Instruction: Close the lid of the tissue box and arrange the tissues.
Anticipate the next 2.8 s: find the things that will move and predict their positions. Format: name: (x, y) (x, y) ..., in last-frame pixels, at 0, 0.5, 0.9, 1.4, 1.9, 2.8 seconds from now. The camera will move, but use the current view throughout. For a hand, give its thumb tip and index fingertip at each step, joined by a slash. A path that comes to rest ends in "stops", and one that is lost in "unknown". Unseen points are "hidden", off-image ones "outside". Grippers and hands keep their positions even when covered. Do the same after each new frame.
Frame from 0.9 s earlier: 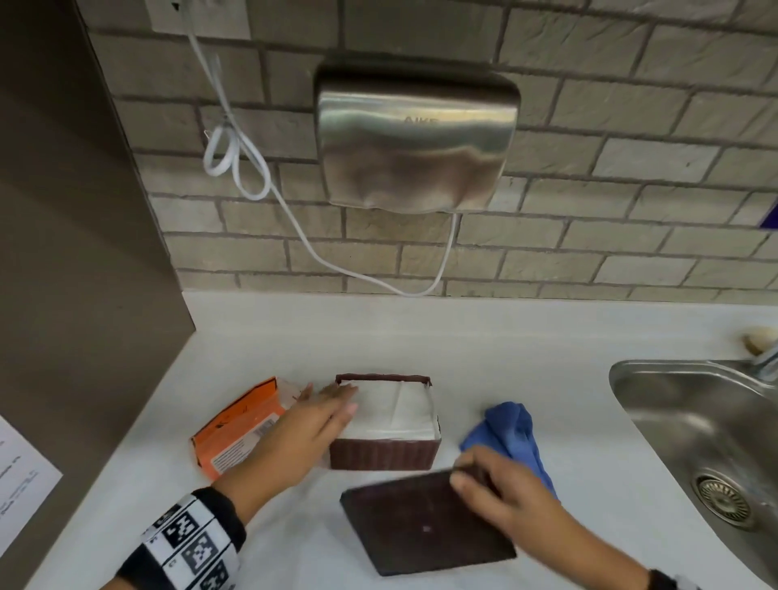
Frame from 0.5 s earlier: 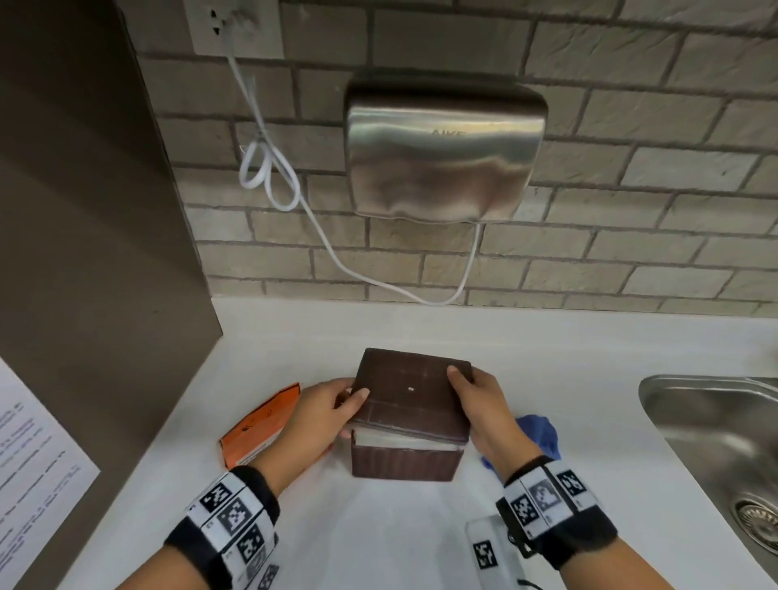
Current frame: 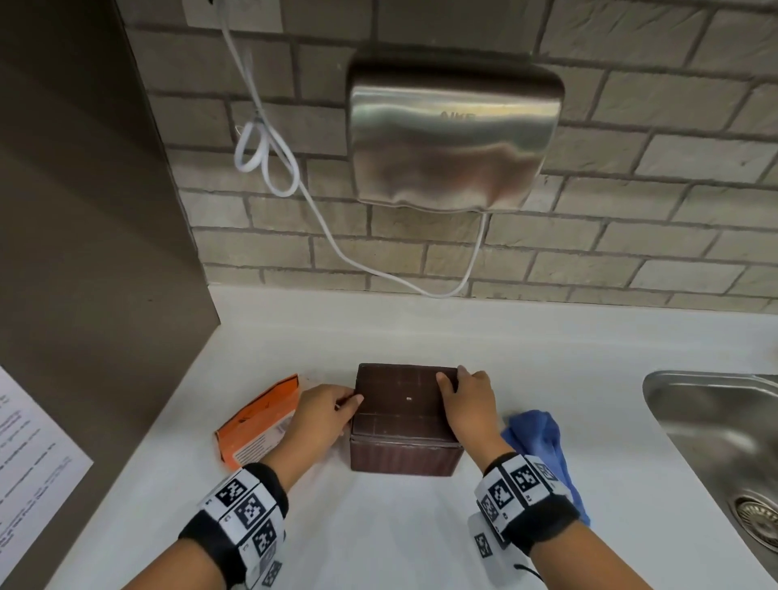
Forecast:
dark brown flat lid: (407, 400) (406, 405) (405, 408) (405, 407) (403, 406) (441, 392)
brown woven tissue box: (405, 451) (405, 451) (406, 451) (404, 449) (403, 453) (442, 445)
left hand: (359, 394)/(364, 400) (358, 395)/(353, 393) (392, 395)/(362, 384) (375, 382)/(364, 379) (369, 383)/(372, 393) (421, 479)/(429, 388)
right hand: (443, 371)/(454, 382) (443, 377)/(447, 390) (420, 389)/(419, 395) (422, 388)/(416, 396) (423, 395)/(422, 394) (485, 394)/(451, 421)

